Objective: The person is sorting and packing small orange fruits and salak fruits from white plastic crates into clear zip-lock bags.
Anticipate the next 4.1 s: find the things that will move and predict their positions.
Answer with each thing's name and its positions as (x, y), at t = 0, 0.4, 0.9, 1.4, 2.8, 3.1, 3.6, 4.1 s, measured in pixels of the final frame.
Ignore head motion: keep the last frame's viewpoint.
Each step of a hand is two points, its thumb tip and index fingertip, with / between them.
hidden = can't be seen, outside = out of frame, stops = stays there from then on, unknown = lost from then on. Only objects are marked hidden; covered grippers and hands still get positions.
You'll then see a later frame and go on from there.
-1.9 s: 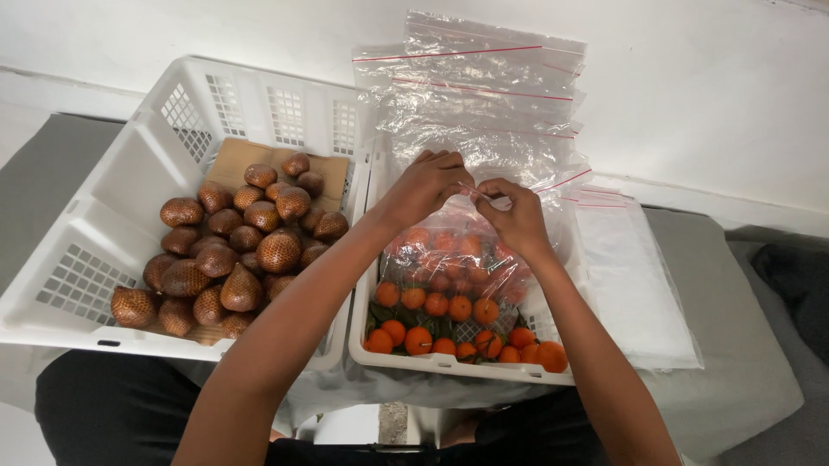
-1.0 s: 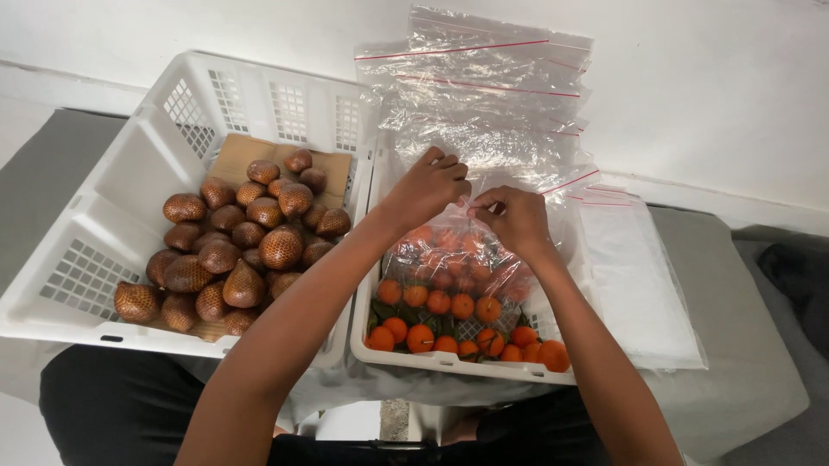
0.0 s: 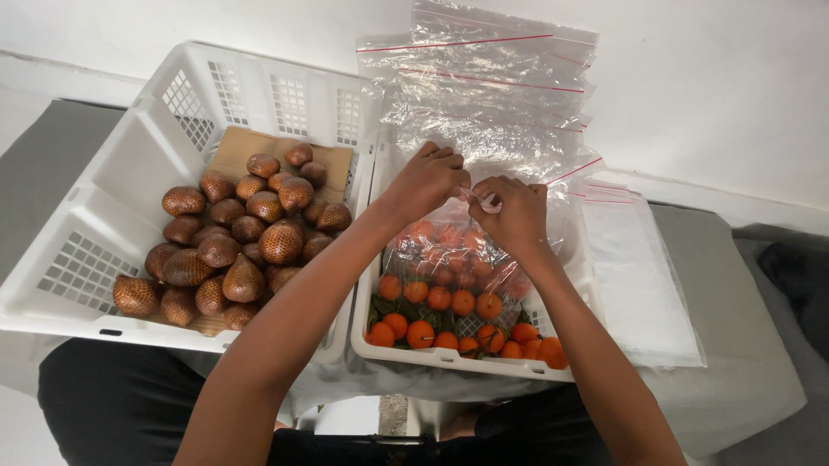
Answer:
left hand: (462, 199)/(457, 188) (464, 199)/(459, 187) (461, 188)/(459, 182) (460, 178)/(457, 172) (469, 174)/(464, 171) (467, 171)/(463, 169) (464, 168)/(456, 167) (470, 174)/(463, 170)
right hand: (470, 199)/(476, 196) (471, 200)/(476, 196) (474, 194)/(480, 191) (478, 191)/(486, 187) (479, 186)/(483, 183) stops

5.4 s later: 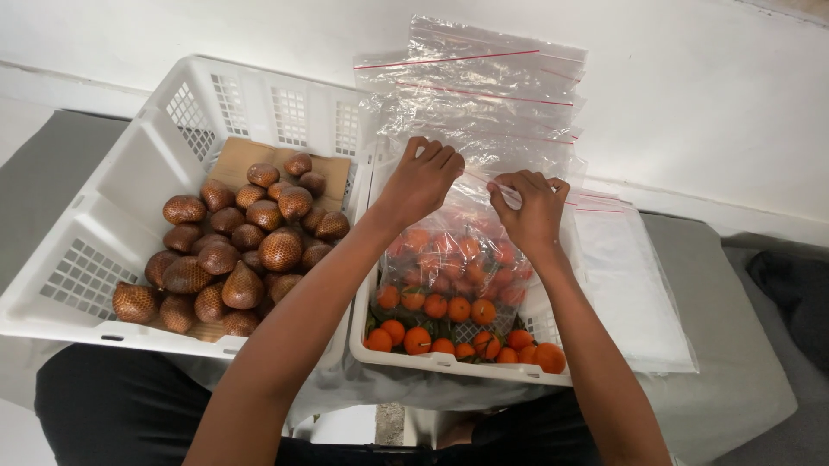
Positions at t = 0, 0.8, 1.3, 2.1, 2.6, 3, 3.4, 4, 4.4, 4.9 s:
left hand: (459, 167)/(454, 166) (447, 154)/(441, 155) (441, 148)/(436, 150) (439, 148)/(434, 151) (446, 154)/(442, 155) (436, 147)/(433, 147) (444, 154)/(441, 152) (453, 163)/(450, 164) stops
right hand: (489, 185)/(495, 185) (492, 186)/(496, 186) (495, 183)/(495, 186) (504, 184)/(509, 184) (497, 185)/(502, 180) (517, 175)/(510, 181) (513, 176)/(515, 173) (512, 180)/(513, 178) (509, 185)/(511, 181) (497, 184)/(504, 179)

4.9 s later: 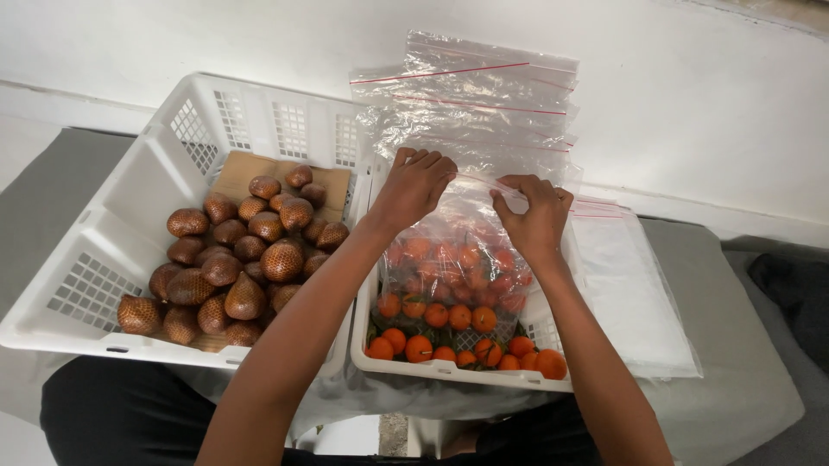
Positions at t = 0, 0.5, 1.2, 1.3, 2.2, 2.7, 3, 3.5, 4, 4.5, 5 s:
left hand: (454, 175)/(450, 176) (457, 191)/(456, 189) (458, 194)/(457, 191) (458, 195)/(458, 192) (462, 195)/(454, 191) (463, 190)/(457, 187) (462, 195)/(453, 190) (462, 191)/(453, 187) (464, 184)/(452, 183) (459, 182)/(448, 183) (456, 178)/(445, 182)
right hand: (494, 191)/(500, 186) (489, 197)/(492, 194) (483, 199)/(487, 197) (484, 197)/(486, 196) (472, 206)/(478, 196) (479, 197)/(481, 192) (465, 205)/(471, 197) (467, 206)/(477, 197) (489, 194)/(491, 194) (493, 192)/(497, 194) (501, 192)/(504, 193)

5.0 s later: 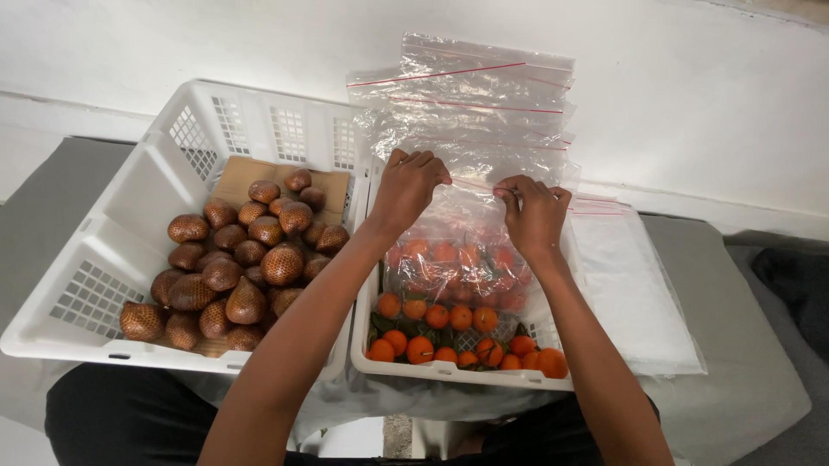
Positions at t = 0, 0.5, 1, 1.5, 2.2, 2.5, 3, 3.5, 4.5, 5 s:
clear zip-lock bag with red strip: (462, 234) (463, 233) (463, 230) (464, 229) (464, 235) (463, 234) (461, 225) (462, 219) (471, 210) (469, 206)
left hand: (452, 177)/(441, 181) (447, 172)/(438, 176) (442, 168)/(436, 172) (443, 168)/(427, 168) (454, 181)/(452, 181) (451, 177)/(447, 175) (421, 141)/(420, 153) (403, 134)/(404, 141) (416, 121)/(418, 121) (405, 119)/(406, 124)
right hand: (497, 190)/(501, 191) (498, 187)/(503, 190) (503, 186)/(509, 188) (504, 185)/(511, 188) (480, 194)/(481, 192) (486, 191)/(488, 189) (502, 184)/(503, 182) (517, 179)/(536, 169) (601, 168)/(594, 164) (562, 164)/(562, 159)

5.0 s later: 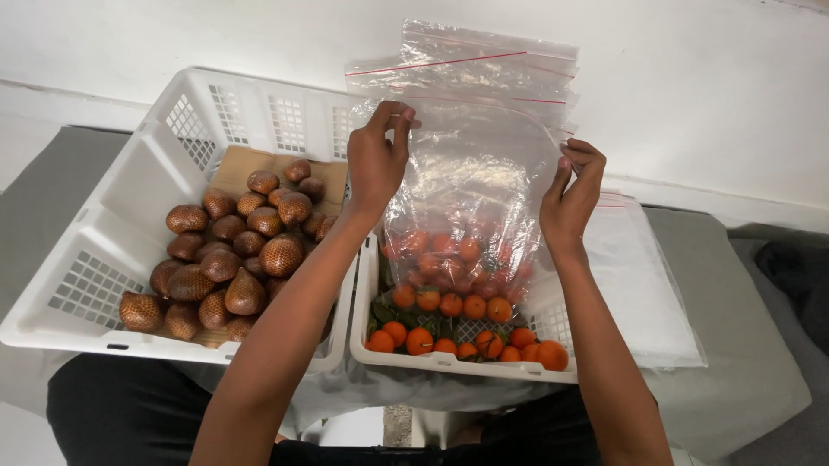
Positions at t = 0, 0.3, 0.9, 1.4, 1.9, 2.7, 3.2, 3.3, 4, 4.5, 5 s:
clear zip-lock bag with red strip: (471, 199) (471, 199) (487, 182) (481, 188) (469, 202) (467, 207) (466, 203) (476, 207) (477, 198) (476, 194) (474, 191)
left hand: (407, 110)/(408, 116) (411, 126)/(422, 117) (437, 138)/(432, 96) (443, 149)/(442, 113) (435, 199)/(452, 138) (421, 193)/(433, 146) (463, 194)/(457, 136) (474, 190)/(463, 137) (484, 160)/(469, 110) (481, 157)/(465, 110) (482, 153)/(465, 109)
right hand: (567, 157)/(567, 151) (531, 168)/(567, 142) (532, 161)/(596, 127) (527, 164)/(572, 133) (489, 189)/(529, 148) (488, 186)/(514, 150) (477, 188)/(505, 147) (486, 188)/(511, 147) (485, 164)/(517, 124) (488, 161)/(518, 124) (489, 157)/(518, 119)

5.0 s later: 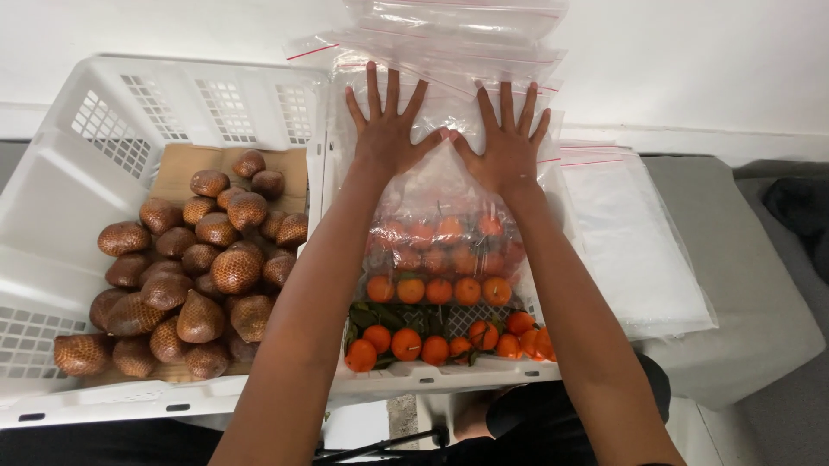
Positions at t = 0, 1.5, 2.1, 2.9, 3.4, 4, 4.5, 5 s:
clear zip-lock bag with red strip: (443, 176) (450, 173) (453, 191) stops
clear zip-lock bag with red strip: (628, 239) (628, 239) (628, 239) (624, 250) (598, 337) (540, 417) (530, 418) (440, 331)
left hand: (445, 133)/(421, 81) (462, 86)/(461, 27) (473, 132)/(485, 104) (483, 218)/(487, 212) (484, 200)/(526, 219) (482, 317)/(507, 298) (504, 301)/(507, 293) (432, 198)/(426, 192)
right hand: (453, 139)/(483, 88) (455, 84)/(490, 30) (587, 159)/(604, 128) (676, 242)/(676, 237) (559, 395)/(550, 338) (539, 393)/(552, 362) (505, 336)/(525, 342) (519, 280)/(545, 282)

